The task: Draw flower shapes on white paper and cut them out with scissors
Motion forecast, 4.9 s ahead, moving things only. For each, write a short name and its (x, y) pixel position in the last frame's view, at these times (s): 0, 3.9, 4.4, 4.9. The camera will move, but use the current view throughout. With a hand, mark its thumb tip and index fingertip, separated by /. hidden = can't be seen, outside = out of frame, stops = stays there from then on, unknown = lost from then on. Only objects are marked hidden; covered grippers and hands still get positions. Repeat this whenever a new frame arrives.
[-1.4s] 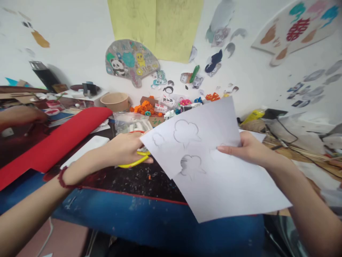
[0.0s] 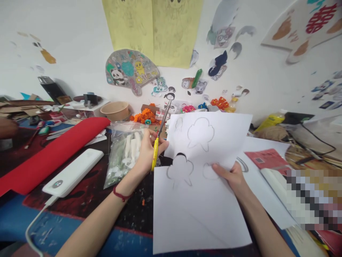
white paper with flower drawings: (199, 175) (203, 149) (203, 148) (207, 147)
scissors with yellow and red handles: (158, 138) (146, 154) (148, 154) (151, 154)
left hand: (170, 141)/(157, 137) (147, 162)/(136, 153) (150, 162)/(140, 153) (152, 162)/(142, 152)
right hand: (212, 163)/(210, 158) (208, 145)/(207, 143) (208, 145)/(209, 143) (211, 142)/(211, 139)

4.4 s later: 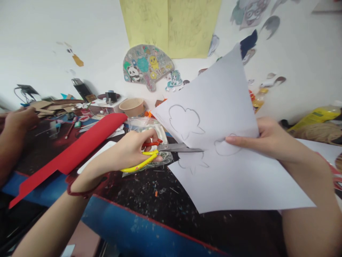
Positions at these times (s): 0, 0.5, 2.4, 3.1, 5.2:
scissors with yellow and red handles: (161, 148) (164, 149) (162, 152) (155, 147) (161, 142)
left hand: (163, 156)/(153, 147) (165, 156)/(156, 147) (157, 156)/(154, 148) (146, 149)/(149, 140) (154, 148)/(155, 139)

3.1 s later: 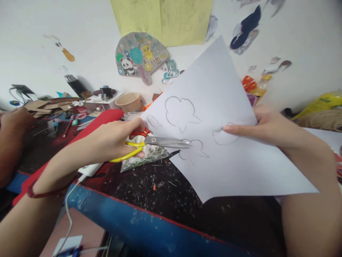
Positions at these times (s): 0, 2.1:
scissors with yellow and red handles: (149, 141) (155, 136)
left hand: (139, 144)/(142, 134) (147, 143)/(148, 133)

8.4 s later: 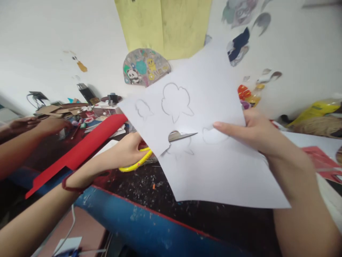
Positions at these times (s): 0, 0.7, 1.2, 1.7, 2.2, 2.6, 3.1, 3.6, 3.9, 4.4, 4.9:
white paper with flower drawings: (207, 137) (210, 133) (217, 134) (216, 134) (215, 134) (215, 134) (216, 134) (217, 134) stops
scissors with yellow and red handles: (150, 148) (171, 141) (177, 142) (176, 144) (177, 144) (177, 144) (178, 144) (179, 145) (178, 145) (178, 144) (175, 146)
left hand: (159, 150)/(157, 138) (172, 151)/(162, 142) (178, 154)/(170, 141) (178, 155)/(169, 141) (179, 155)/(171, 141) (179, 154)/(171, 141) (179, 152)/(171, 141) (180, 151)/(172, 142) (180, 151)/(172, 142) (179, 151)/(171, 142) (175, 153)/(168, 144)
right hand: (214, 125)/(217, 131) (213, 145)/(216, 141) (214, 147)/(227, 135) (211, 148)/(224, 135) (210, 148)/(223, 136) (211, 148)/(223, 136) (210, 148)/(223, 135) (210, 148)/(222, 134) (211, 148)/(222, 135) (212, 149)/(227, 134) (215, 148)/(229, 134)

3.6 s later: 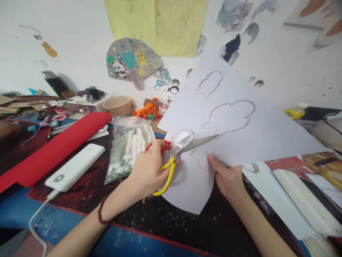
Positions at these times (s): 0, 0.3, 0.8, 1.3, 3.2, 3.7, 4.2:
white paper with flower drawings: (215, 139) (216, 139) (218, 139) (218, 141) (215, 152) (213, 170) (201, 154)
scissors with yellow and red handles: (174, 151) (174, 152) (174, 151) (171, 153) hidden (136, 169) (158, 166)
right hand: (209, 155)/(219, 139) (209, 155)/(219, 140) (211, 156)/(224, 139) (214, 155)/(227, 140) (216, 161)/(226, 148) (216, 163)/(225, 152) (217, 154)/(218, 149)

